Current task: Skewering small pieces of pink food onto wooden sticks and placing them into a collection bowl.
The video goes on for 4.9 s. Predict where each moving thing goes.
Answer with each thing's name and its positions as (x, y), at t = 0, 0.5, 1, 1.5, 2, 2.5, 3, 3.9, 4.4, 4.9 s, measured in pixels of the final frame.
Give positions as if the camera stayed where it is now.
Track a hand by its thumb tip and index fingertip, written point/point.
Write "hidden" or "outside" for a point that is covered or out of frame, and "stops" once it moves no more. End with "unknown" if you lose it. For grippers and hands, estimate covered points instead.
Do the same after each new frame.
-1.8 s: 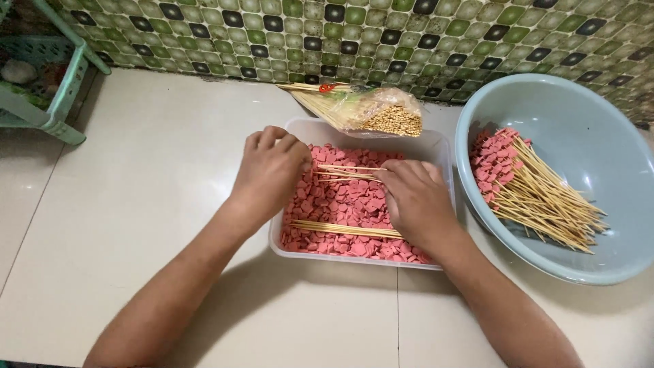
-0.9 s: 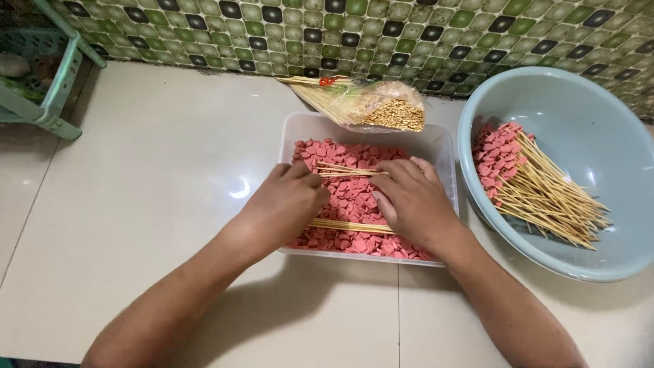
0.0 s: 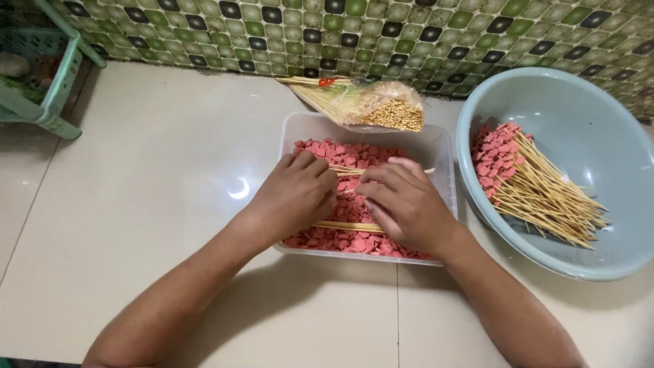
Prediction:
wooden skewer: hidden (396, 192) (417, 187) (412, 186) (403, 180) (401, 182) (402, 183) (406, 180) (401, 186) (368, 155)
pink food slice: hidden hidden hidden hidden (339, 154) (339, 151) (342, 152) (348, 149) (340, 160) (309, 137)
left hand: (330, 197)/(325, 188) (351, 194)/(349, 185) (315, 200)/(324, 195) (315, 200)/(325, 195) (341, 158)/(343, 149) (339, 157)/(336, 146) (341, 161)/(340, 148) (336, 167)/(352, 149) (338, 164)/(341, 160) (302, 141)/(303, 135)
right hand: (365, 202)/(357, 195) (363, 209)/(354, 201) (375, 189)/(372, 188) (372, 192)/(371, 191) (392, 181)/(371, 177) (384, 183)/(364, 177) (387, 183)/(366, 177) (396, 177)/(374, 176) (390, 187)/(367, 184) (399, 167)/(397, 163)

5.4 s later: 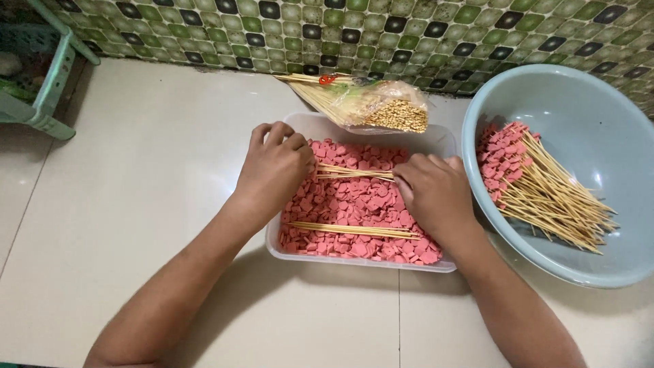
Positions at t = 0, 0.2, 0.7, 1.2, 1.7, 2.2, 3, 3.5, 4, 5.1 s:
wooden skewer: hidden hidden hidden hidden hidden (399, 192) (414, 182) (410, 188) (406, 192) (408, 199)
left hand: (307, 166)/(306, 160) (301, 166)/(303, 161) (318, 231)/(323, 216) (317, 222)/(323, 218) (336, 207)/(342, 193) (330, 188)/(338, 180) (330, 195)/(348, 171) (316, 211)/(332, 207) (323, 211)/(335, 203) (343, 165)/(347, 150)
right hand: (398, 182)/(395, 175) (395, 186)/(392, 182) (391, 184)/(390, 177) (370, 208)/(368, 201) (360, 217)/(353, 204) (375, 195)/(365, 185) (405, 185)/(379, 176) (390, 189)/(371, 181) (387, 194)/(365, 182) (389, 195)/(367, 187)

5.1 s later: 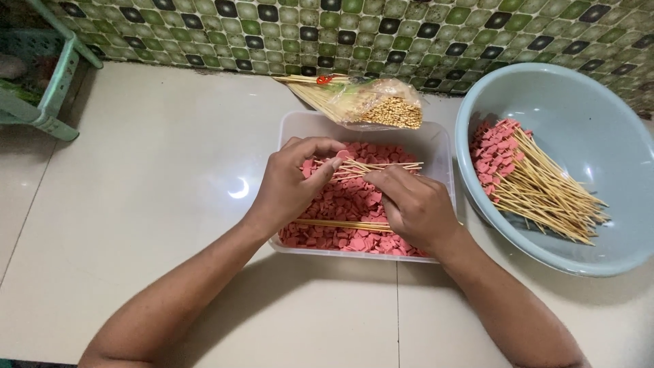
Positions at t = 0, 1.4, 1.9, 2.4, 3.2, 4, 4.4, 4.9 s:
wooden skewer: (404, 191) (402, 191) (397, 190) (398, 190) (377, 171) hidden hidden hidden
left hand: (340, 159)/(344, 144) (344, 164)/(348, 157) (340, 163)/(347, 156) (331, 165)/(336, 161) (304, 169)/(307, 165) (309, 219)/(314, 220) (312, 215)/(314, 213) (336, 198)/(337, 186)
right hand: (386, 188)/(364, 181) (383, 189)/(362, 179) (384, 189)/(363, 179) (382, 193)/(362, 189) (377, 200)/(357, 179) (371, 193)/(363, 182) (370, 195)/(362, 184) (370, 206)/(356, 198)

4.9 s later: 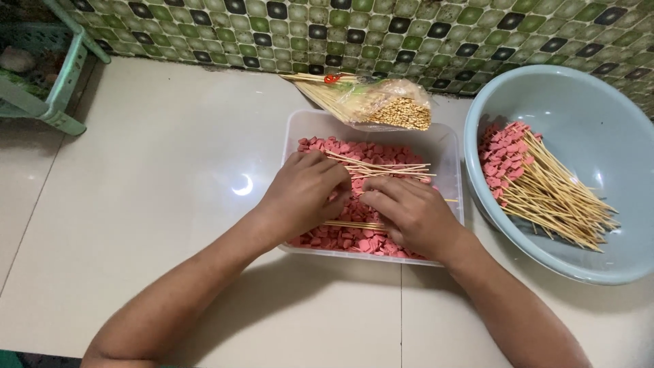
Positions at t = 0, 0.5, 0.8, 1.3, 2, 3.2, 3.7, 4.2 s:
wooden skewer: (396, 194) (411, 196) (416, 199) (418, 200) (412, 196) (408, 193) (385, 177) (372, 165)
pink food slice: hidden hidden hidden hidden hidden (344, 169) (327, 158) (313, 144)
left hand: (341, 198)/(343, 186) (349, 188)/(351, 181) (341, 188)/(349, 183) (305, 197)/(316, 193) (338, 184)/(346, 170) (343, 171)/(348, 165) (321, 167)/(326, 161) (307, 147)/(311, 142)
right hand: (376, 206)/(362, 199) (382, 203)/(363, 193) (382, 203)/(360, 195) (388, 198)/(365, 191) (390, 192)/(368, 188) (390, 190)/(369, 188) (381, 185)/(379, 174) (394, 167)/(398, 166)

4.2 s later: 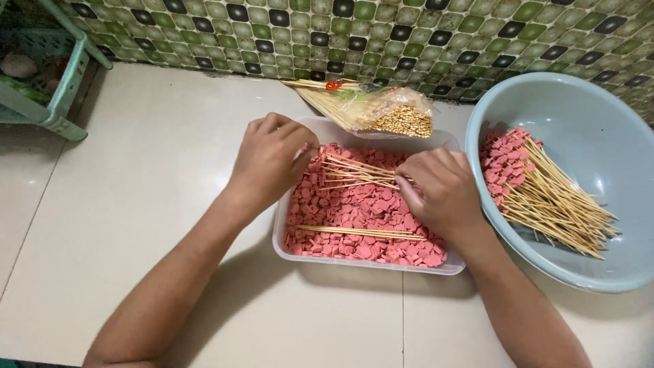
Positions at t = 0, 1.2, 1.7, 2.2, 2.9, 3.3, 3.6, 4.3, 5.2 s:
wooden skewer: hidden hidden hidden hidden (411, 203) (424, 204) (439, 204) (432, 205) (432, 205)
left hand: (309, 154)/(313, 149) (312, 170)/(318, 162) (319, 226)/(317, 223) (321, 221)/(317, 217) (345, 202)/(346, 193) (347, 198)/(347, 192) (343, 182)/(347, 181) (329, 207)/(331, 203) (327, 209)/(335, 200)
right hand: (396, 174)/(400, 173) (391, 189)/(393, 181) (388, 191)/(389, 185) (370, 206)/(368, 197) (377, 205)/(365, 198) (379, 207)/(367, 198) (388, 194)/(379, 187) (384, 197)/(376, 192) (383, 200)/(375, 193)

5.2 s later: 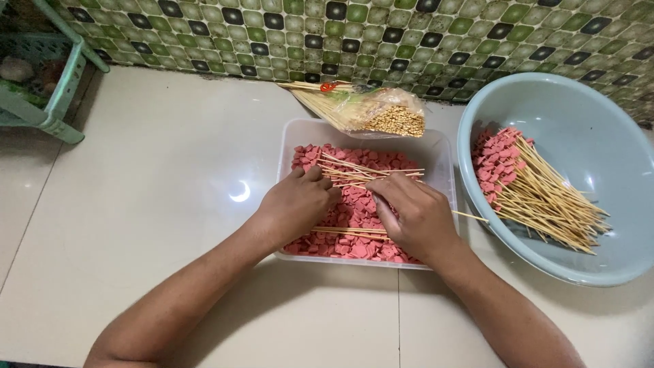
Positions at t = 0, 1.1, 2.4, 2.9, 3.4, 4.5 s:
wooden skewer: (425, 202) (423, 201) (421, 201) (370, 178) (368, 173) hidden
left hand: (323, 209)/(331, 200) (344, 187)/(350, 178) (343, 192)/(349, 187) (288, 162)/(297, 155) (302, 166)/(303, 160) (324, 228)/(327, 225)
right hand: (377, 198)/(369, 191) (376, 195)/(370, 188) (373, 195)/(367, 190) (386, 189)/(382, 190) (380, 199)/(378, 180) (366, 203)/(366, 196)

